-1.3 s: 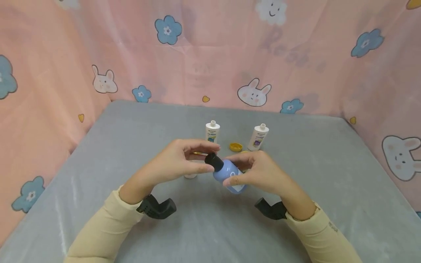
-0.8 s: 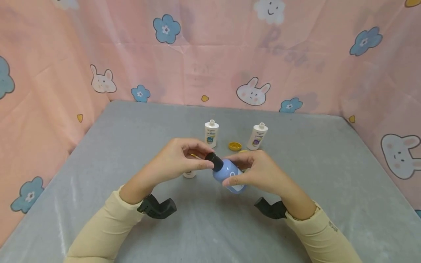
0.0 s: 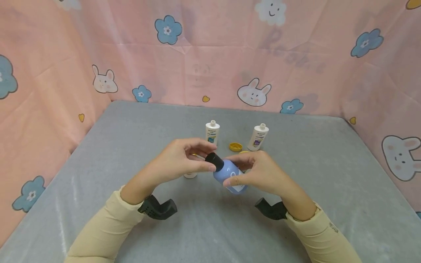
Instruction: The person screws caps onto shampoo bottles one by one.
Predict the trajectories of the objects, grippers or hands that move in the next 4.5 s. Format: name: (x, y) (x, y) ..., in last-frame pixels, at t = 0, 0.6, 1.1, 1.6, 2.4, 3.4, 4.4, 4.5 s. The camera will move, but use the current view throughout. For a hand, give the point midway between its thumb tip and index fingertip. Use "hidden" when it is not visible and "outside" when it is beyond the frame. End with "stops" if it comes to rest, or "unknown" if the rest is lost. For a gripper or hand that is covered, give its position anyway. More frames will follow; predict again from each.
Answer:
blue shampoo bottle: (230, 177) (231, 177) (231, 178) (231, 175) (231, 177) (232, 177) (220, 147) (217, 142)
black bottle cap: (214, 161) (216, 162) (216, 163) (216, 159) (217, 160) (219, 158) (214, 127) (211, 122)
left hand: (222, 159) (223, 160) (223, 162) (224, 158) (225, 159) (227, 155) (221, 125) (219, 121)
right hand: (229, 172) (229, 172) (230, 172) (230, 170) (230, 171) (231, 171) (229, 142) (231, 140)

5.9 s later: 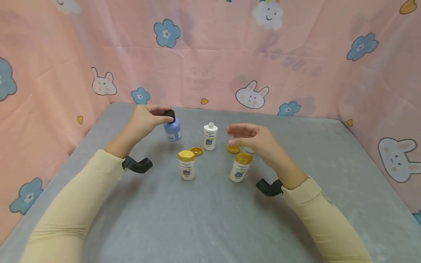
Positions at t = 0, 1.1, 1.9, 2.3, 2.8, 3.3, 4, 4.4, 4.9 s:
blue shampoo bottle: (173, 130) (170, 140) (168, 138) stops
black bottle cap: (170, 115) (167, 127) stops
white shampoo bottle with teal label: (210, 137) (210, 137) (210, 137) (210, 137) (210, 137) (210, 137) (224, 125) (232, 126) (231, 147)
gold oval bottle cap: (197, 151) (197, 151) (197, 151) (197, 151) (197, 151) (197, 152) (187, 124) (192, 124) (198, 132)
left hand: (179, 114) (177, 127) (203, 134) (206, 143) (205, 149) (205, 151) (196, 125) (200, 125) (206, 134)
right hand: (234, 135) (230, 133) (228, 132) (224, 133) (220, 133) (216, 133) (231, 119) (239, 116) (237, 139)

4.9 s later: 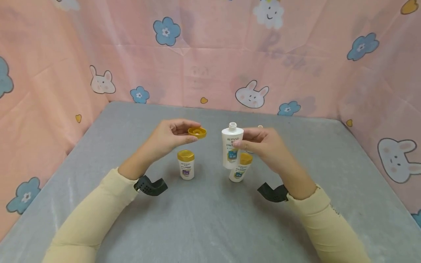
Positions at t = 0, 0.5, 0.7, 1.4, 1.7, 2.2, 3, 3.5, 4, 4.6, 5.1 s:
white shampoo bottle with teal label: (232, 148) (229, 159) (228, 162) (226, 164) (225, 165) (226, 167) (225, 174) stops
gold oval bottle cap: (197, 132) (202, 141) (203, 142) (203, 147) (200, 148) (204, 148) (211, 154) (212, 158) stops
left hand: (205, 133) (209, 142) (210, 143) (207, 148) (207, 150) (209, 148) (217, 154) (217, 158) (217, 160) (217, 153) (219, 156)
right hand: (237, 139) (233, 150) (231, 154) (228, 157) (226, 158) (227, 161) (224, 168) stops

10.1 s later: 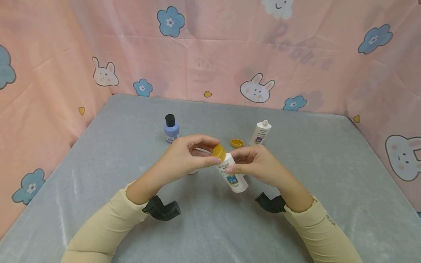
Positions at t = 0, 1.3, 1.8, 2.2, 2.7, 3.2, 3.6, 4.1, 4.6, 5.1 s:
white shampoo bottle with teal label: (232, 174) (231, 174) (231, 175) (231, 176) (231, 175) (230, 175) (230, 177) (232, 183) (232, 177) (231, 168)

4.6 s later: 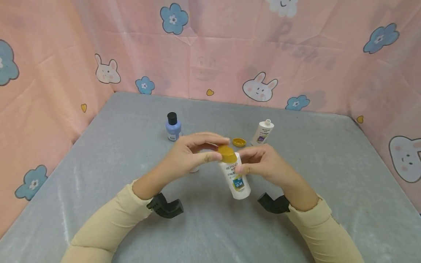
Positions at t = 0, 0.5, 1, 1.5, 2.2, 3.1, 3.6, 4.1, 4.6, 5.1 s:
white shampoo bottle with teal label: (235, 177) (234, 168) (232, 169) (231, 171) (232, 174) (232, 169) (231, 171) stops

